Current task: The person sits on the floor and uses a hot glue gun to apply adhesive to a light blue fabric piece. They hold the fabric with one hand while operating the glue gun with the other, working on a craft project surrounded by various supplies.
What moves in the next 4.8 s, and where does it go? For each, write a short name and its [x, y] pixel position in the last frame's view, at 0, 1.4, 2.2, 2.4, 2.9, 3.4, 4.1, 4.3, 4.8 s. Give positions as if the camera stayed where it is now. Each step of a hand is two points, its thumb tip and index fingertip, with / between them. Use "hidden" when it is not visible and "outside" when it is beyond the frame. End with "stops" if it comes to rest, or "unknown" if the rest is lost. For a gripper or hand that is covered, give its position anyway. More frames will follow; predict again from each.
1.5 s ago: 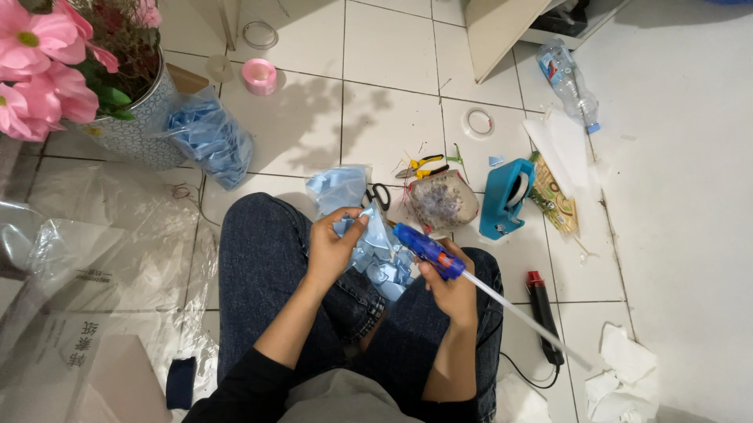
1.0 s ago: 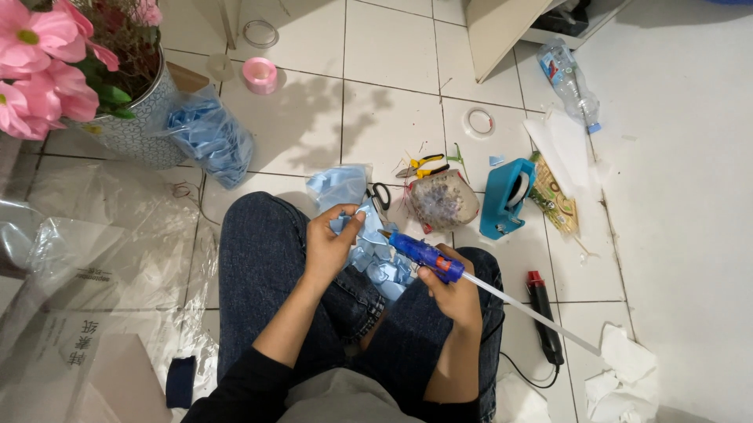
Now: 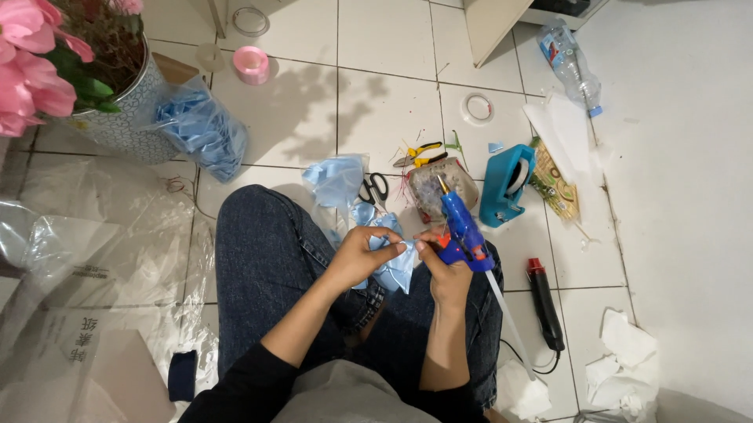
blue hot glue gun: [462, 227] [442, 228] [447, 261] [444, 268] [441, 251] [444, 231] [456, 222] [456, 221] [467, 222]
light blue satin ribbon piece: [399, 266] [395, 268] [381, 235] [384, 235] [389, 236] [392, 242] [402, 251] [403, 247] [408, 251]
bunch of light blue ribbon strips: hidden hidden [355, 255] [358, 258] [362, 239] [367, 243] stops
left hand: [401, 248]/[400, 245] [394, 256]/[398, 252] [376, 220]/[376, 221] [382, 224]/[383, 222] [386, 228]/[387, 225] [391, 236]/[394, 233] [393, 245]/[394, 244] [396, 242]/[397, 242] [400, 240]/[402, 240]
right hand: [418, 241]/[423, 237] [406, 251]/[413, 249] [395, 263]/[415, 251] [388, 263]/[406, 254] [396, 249]/[404, 253] [395, 254]/[408, 251] [416, 251]/[428, 240] [415, 249]/[429, 236] [420, 250]/[437, 235]

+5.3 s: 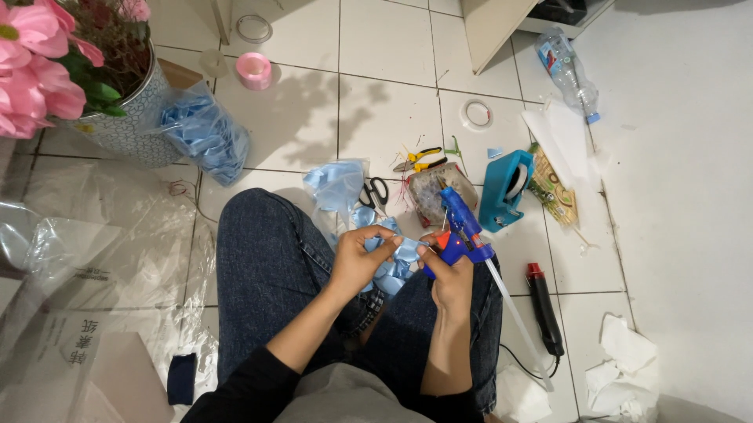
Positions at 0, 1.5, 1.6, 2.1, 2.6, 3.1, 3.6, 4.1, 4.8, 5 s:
blue hot glue gun: [464, 222] [452, 224] [445, 223] [425, 225] [460, 224] [426, 245] [425, 246] [423, 246] [415, 254] [415, 254]
light blue satin ribbon piece: hidden [357, 249] [358, 245] [369, 240] [394, 220] [380, 215] [384, 218] [383, 218] [370, 208] [371, 208]
bunch of light blue ribbon strips: [371, 244] [345, 247] [348, 244] [354, 244] [363, 231] [344, 222] [349, 225] [349, 227] [336, 221] [337, 221]
left hand: [399, 244]/[398, 242] [354, 215]/[369, 192] [354, 215]/[363, 189] [337, 200]/[355, 188] [388, 223]/[382, 218] [376, 214]/[375, 221] [375, 224]/[377, 219] [373, 223]/[377, 217] [359, 212]/[362, 208] [362, 213]/[363, 210]
right hand: [418, 247]/[433, 235] [418, 243]/[427, 238] [408, 247]/[418, 241] [386, 247]/[400, 240] [411, 237]/[424, 234] [413, 254]/[420, 240] [413, 257]/[418, 249] [411, 255]/[417, 263] [404, 264]/[412, 266] [404, 264]/[413, 268]

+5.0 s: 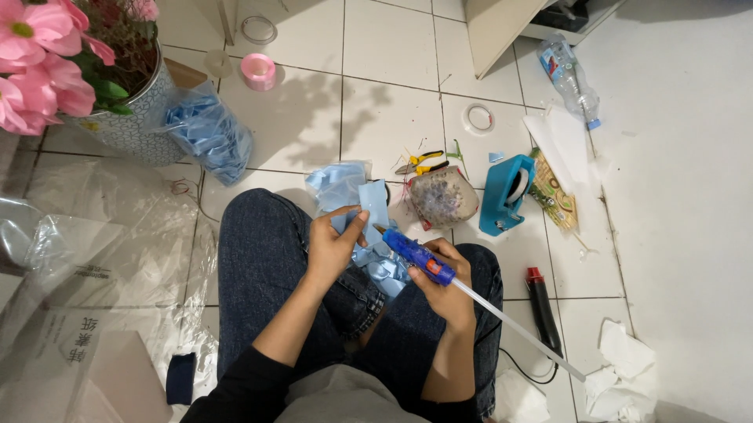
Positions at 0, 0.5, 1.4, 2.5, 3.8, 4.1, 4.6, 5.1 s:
blue hot glue gun: [418, 256] [416, 255] [478, 226] [452, 227] [445, 224] [453, 226] [468, 248] [439, 263]
light blue satin ribbon piece: [374, 209] [372, 209] [408, 259] [397, 257] [398, 264] [401, 264] [397, 238] [393, 234]
bunch of light blue ribbon strips: [340, 222] [339, 222] [375, 244] [371, 239] [377, 246] [377, 245] [362, 226] [361, 223]
left hand: [365, 214]/[366, 212] [363, 213]/[365, 212] [402, 251]/[403, 252] [398, 242]/[397, 240] [404, 251]/[400, 250] [407, 252]/[401, 252] [387, 231]/[387, 234] [384, 227]/[382, 233]
right hand: [406, 266]/[415, 270] [404, 264]/[416, 271] [429, 237]/[443, 233] [413, 242]/[416, 238] [413, 249]/[423, 241] [414, 246]/[425, 243] [416, 253]/[422, 239] [401, 254]/[411, 253]

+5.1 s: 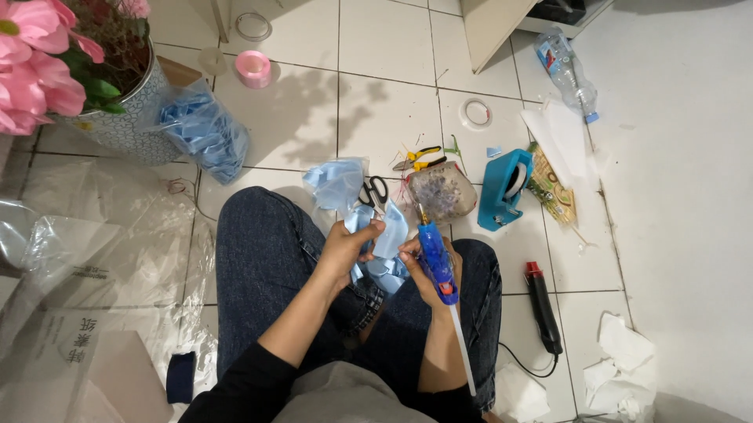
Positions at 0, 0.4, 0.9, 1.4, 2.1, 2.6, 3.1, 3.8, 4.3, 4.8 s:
blue hot glue gun: [437, 260] [432, 245] [437, 241] [456, 227] [447, 230] [454, 230] [447, 228] [428, 248] [425, 249] [426, 256]
light blue satin ribbon piece: [391, 231] [400, 233] [401, 231] [400, 225] [401, 246] [401, 247] [395, 258] [373, 227] [374, 228] [368, 220]
bunch of light blue ribbon strips: [359, 221] [368, 239] [369, 238] [366, 236] [364, 235] [363, 236] [354, 231] [342, 224] [342, 226] [334, 221]
left hand: [382, 225]/[380, 230] [390, 239]/[394, 237] [394, 244]/[394, 239] [397, 228]/[394, 239] [395, 249]/[387, 244] [396, 250]/[385, 250] [397, 275]/[393, 259] [369, 217]/[370, 215] [370, 218]/[373, 217] [366, 211]/[368, 209]
right hand: [398, 251]/[409, 250] [404, 249]/[417, 246] [407, 242]/[419, 238] [404, 236]/[417, 235] [406, 257]/[422, 245] [406, 258]/[418, 251] [407, 255]/[414, 247] [418, 260]/[422, 250] [414, 259]/[419, 259] [415, 266]/[423, 270]

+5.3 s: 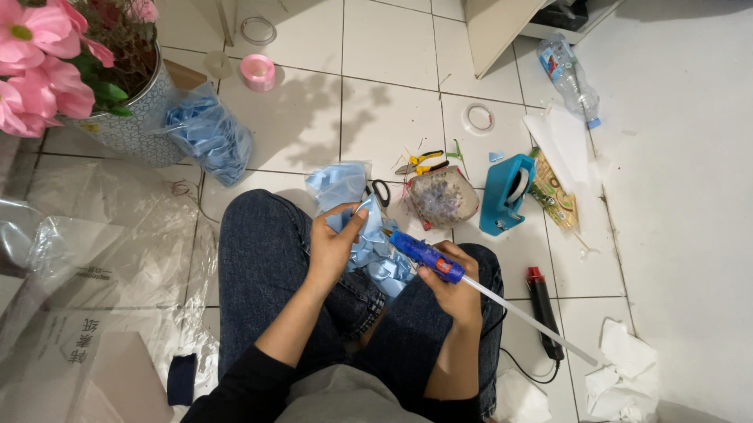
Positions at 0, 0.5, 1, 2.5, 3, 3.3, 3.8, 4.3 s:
blue hot glue gun: [426, 256] [457, 232] [461, 244] [441, 231] [453, 250] [442, 269] [446, 244] [448, 223]
light blue satin ribbon piece: [371, 222] [398, 247] [402, 264] [401, 265] [390, 239] [390, 237] [396, 238] [400, 244]
bunch of light blue ribbon strips: [337, 222] [369, 236] [379, 245] hidden [360, 230] [362, 227] [368, 237] [371, 240]
left hand: [367, 212]/[371, 211] [398, 239]/[397, 234] [403, 252]/[405, 252] [403, 254]/[404, 252] [389, 227]/[389, 233] [389, 223]/[381, 238] [397, 231]/[397, 232] [404, 237]/[404, 234]
right hand: [413, 263]/[425, 273] [425, 245]/[429, 240] [414, 249]/[421, 248] [411, 254]/[419, 251] [406, 265]/[415, 252] [394, 262]/[411, 257] [404, 252]/[414, 254] [402, 255]/[419, 241]

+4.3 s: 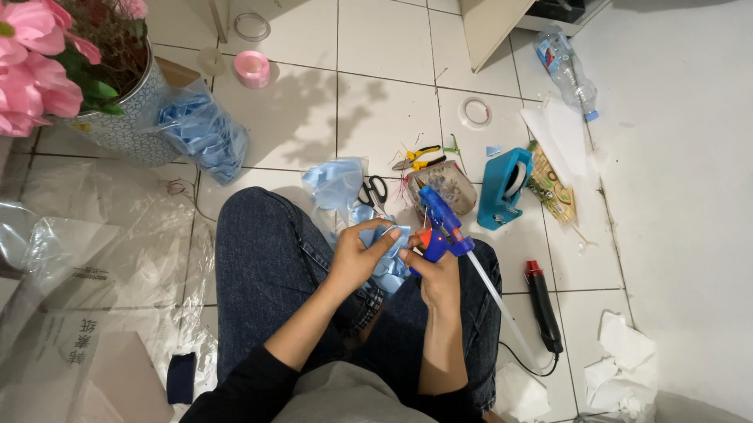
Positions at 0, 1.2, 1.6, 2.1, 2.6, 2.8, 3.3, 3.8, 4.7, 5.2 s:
blue hot glue gun: [444, 220] [465, 224] [464, 223] [460, 223] [466, 223] [476, 224] [459, 222] [470, 227] [454, 246] [425, 253]
light blue satin ribbon piece: [397, 241] [406, 251] [409, 252] [406, 253] [411, 239] [420, 233] hidden hidden hidden hidden
light blue satin ribbon piece: hidden hidden hidden hidden hidden [364, 248] [377, 244] [403, 252] [391, 219] [381, 220]
bunch of light blue ribbon strips: [367, 237] [373, 245] [372, 244] [375, 248] [369, 234] [358, 252] [364, 274] [367, 249] [359, 275] [350, 260]
left hand: [400, 234]/[400, 231] [395, 244]/[398, 248] [401, 246]/[402, 246] [398, 243]/[400, 247] [393, 233]/[399, 228] [365, 210]/[381, 206] [392, 237]/[395, 226] [388, 234]/[389, 233] [382, 230]/[384, 232] [368, 221]/[371, 218]
right hand: [399, 252]/[416, 237] [418, 249]/[433, 235] [420, 248]/[434, 236] [418, 246]/[431, 237] [423, 242]/[435, 234] [432, 238]/[448, 231] [416, 239]/[429, 234] [426, 238]/[435, 239] [413, 242]/[410, 241] [414, 268]/[424, 239]

